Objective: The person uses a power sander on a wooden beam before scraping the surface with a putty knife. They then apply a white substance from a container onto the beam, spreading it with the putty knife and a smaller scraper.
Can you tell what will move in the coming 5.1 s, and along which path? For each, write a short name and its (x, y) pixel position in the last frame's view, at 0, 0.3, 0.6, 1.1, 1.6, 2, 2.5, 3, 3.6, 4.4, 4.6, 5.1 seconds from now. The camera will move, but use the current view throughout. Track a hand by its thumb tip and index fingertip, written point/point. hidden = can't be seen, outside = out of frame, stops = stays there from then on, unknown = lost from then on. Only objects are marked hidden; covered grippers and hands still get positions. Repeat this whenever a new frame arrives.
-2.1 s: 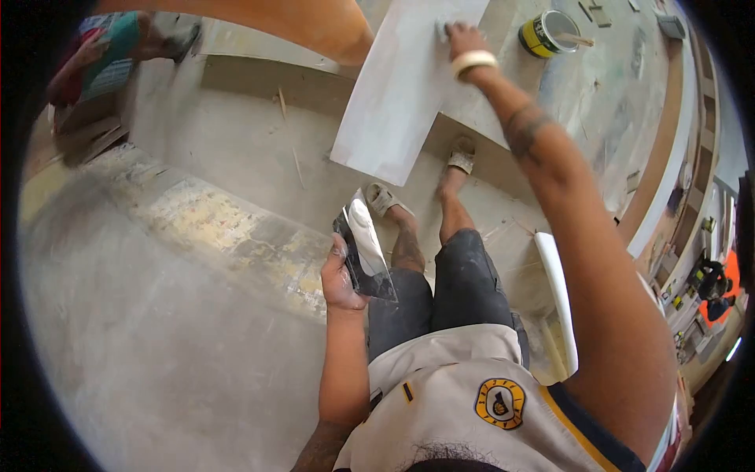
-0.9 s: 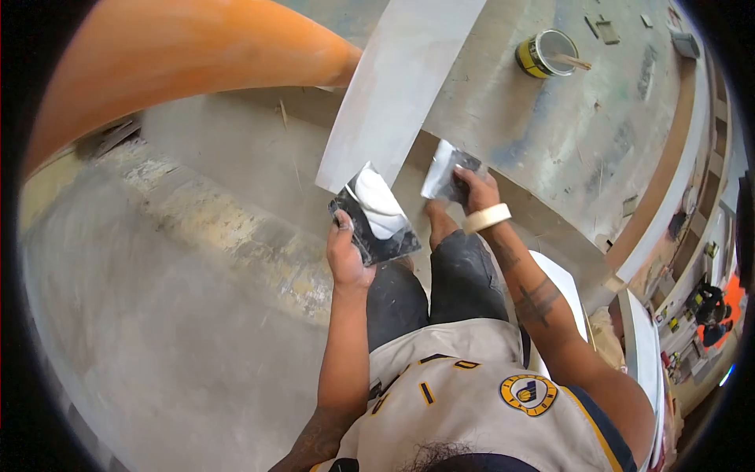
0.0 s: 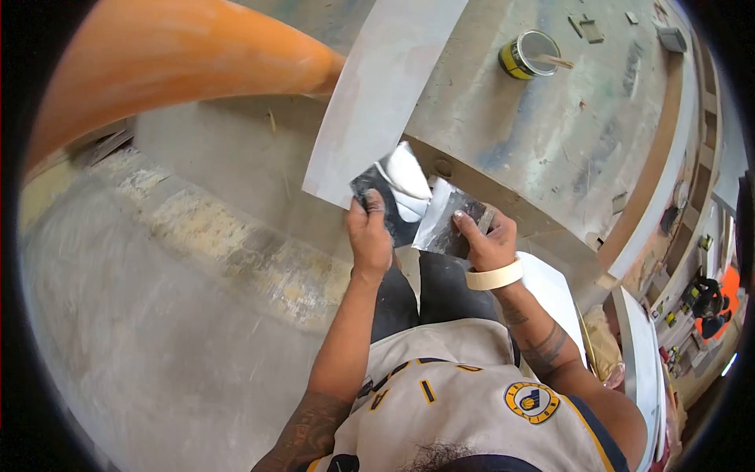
wide dark metal scraper blade: (393, 191) (425, 225) (426, 213) (395, 187) (410, 143) (369, 133) (362, 107) (417, 62) (471, 49) (412, 59) (416, 65) (382, 77)
smaller metal putty scraper: (452, 221) (468, 186) (480, 194) (486, 168) (460, 136) outside outside outside outside outside outside outside
left hand: (374, 191)/(386, 190) (418, 208)/(421, 203) (402, 193)/(427, 189) (364, 179)/(383, 164) (397, 167)/(413, 132) (350, 145)/(362, 134) (331, 96)/(358, 91) (392, 62)/(410, 52) (441, 40)/(453, 40) (375, 49)/(395, 46) (379, 53)/(401, 49) (354, 64)/(379, 55)
right hand: (461, 216)/(458, 210) (481, 182)/(479, 176) (499, 219)/(488, 195) (507, 185)/(484, 159) (474, 123)/(453, 121) outside outside outside outside outside outside outside

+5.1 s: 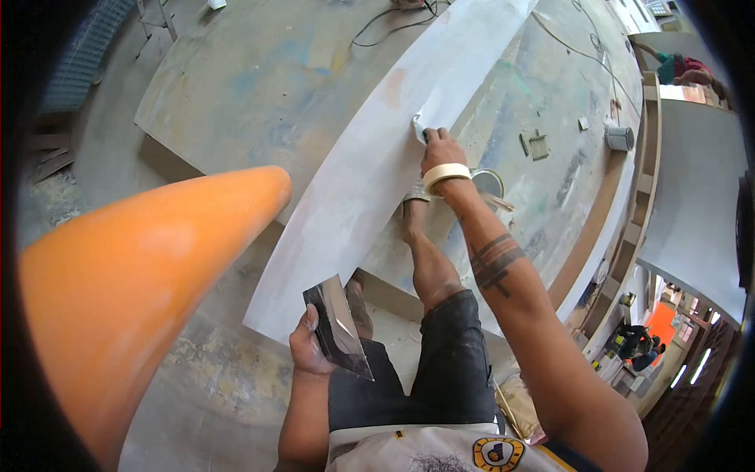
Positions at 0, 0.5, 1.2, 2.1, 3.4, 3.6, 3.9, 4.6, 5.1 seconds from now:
wide dark metal scraper blade: (337, 327) (326, 320) (385, 268) (363, 290) (359, 273) (357, 268) (371, 271) (318, 310) (369, 245)
smaller metal putty scraper: (422, 130) (390, 213) (417, 267) (419, 120) (430, 202) (471, 84) (459, 71) (355, 262) (436, 196)
left hand: (310, 305)/(333, 290) (306, 313)/(320, 295) (370, 247)/(391, 235) (334, 270)/(359, 254) (334, 254)/(357, 236) (327, 247)/(347, 234) (342, 248)/(363, 237) (293, 296)/(311, 284) (352, 223)/(375, 208)
right hand: (433, 150)/(430, 137) (394, 227)/(393, 205) (433, 286)/(409, 280) (427, 135)/(419, 114) (443, 214)/(423, 197) (479, 100)/(465, 77) (463, 90)/(461, 67) (366, 276)/(354, 250) (439, 221)/(438, 192)

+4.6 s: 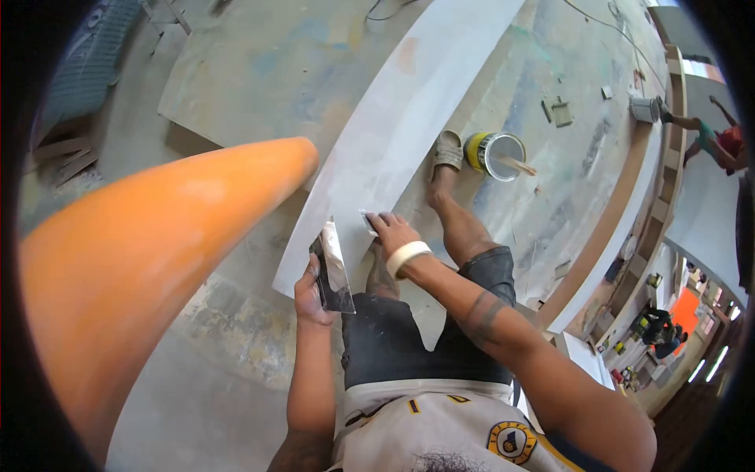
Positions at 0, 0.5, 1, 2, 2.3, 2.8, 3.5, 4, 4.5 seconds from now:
wide dark metal scraper blade: (333, 268) (376, 199) (464, 113) (494, 79) (488, 74) (460, 235) (355, 268) (345, 265) (345, 257)
smaller metal putty scraper: (372, 223) (444, 152) (490, 64) (559, 130) (560, 112) (535, 194) (455, 244) (469, 90) (434, 6)
left hand: (308, 255)/(326, 243) (358, 179)/(382, 164) (442, 89)/(459, 88) (468, 49)/(473, 54) (466, 60)/(465, 57) (440, 207)/(457, 197) (350, 287)/(347, 263) (342, 274)/(343, 250) (337, 270)/(343, 268)
right hand: (382, 236)/(370, 211) (449, 178)/(445, 148) (489, 68)/(493, 61) (561, 109)/(546, 119) (572, 103)/(560, 107) (552, 212)/(555, 190) (469, 239)/(457, 235) (475, 88)/(470, 88) (439, 16)/(440, 10)

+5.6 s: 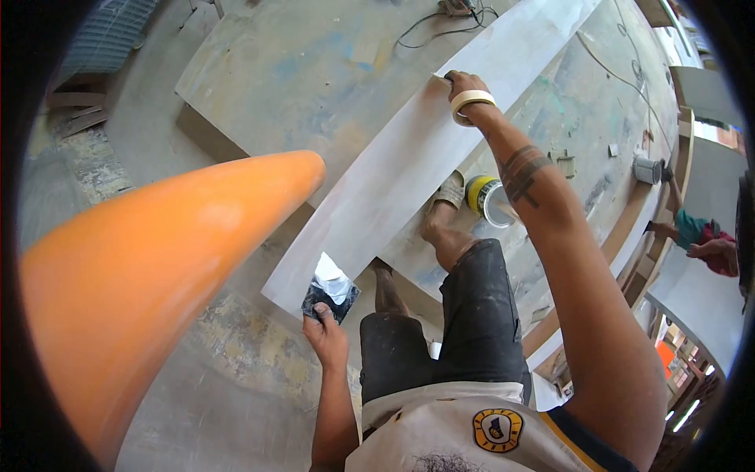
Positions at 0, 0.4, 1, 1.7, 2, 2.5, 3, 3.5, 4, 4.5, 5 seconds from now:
wide dark metal scraper blade: (330, 290) (322, 296) (319, 299) (307, 315) (307, 318) (301, 321) (325, 320) (322, 310) (362, 275) (374, 273) (347, 306)
smaller metal putty scraper: (445, 79) (429, 96) (408, 121) (370, 154) (361, 163) (339, 193) (355, 271) (420, 206) (499, 52) (467, 86) (421, 147)
left hand: (320, 302)/(326, 300) (311, 308)/(317, 302) (304, 313)/(311, 309) (292, 333)/(295, 331) (292, 336)/(293, 331) (289, 340)/(288, 340) (303, 315)/(317, 301) (293, 293)/(311, 274) (324, 254)/(354, 240) (337, 249)/(363, 235) (313, 289)/(336, 273)
right hand: (457, 88)/(449, 78) (442, 107)/(437, 99) (419, 132)/(416, 124) (380, 167)/(380, 155) (368, 178)/(369, 165) (345, 205)/(347, 194) (357, 282)/(337, 265) (434, 227)/(406, 208) (508, 65)/(502, 49) (481, 97)/(473, 84) (427, 167)/(427, 147)

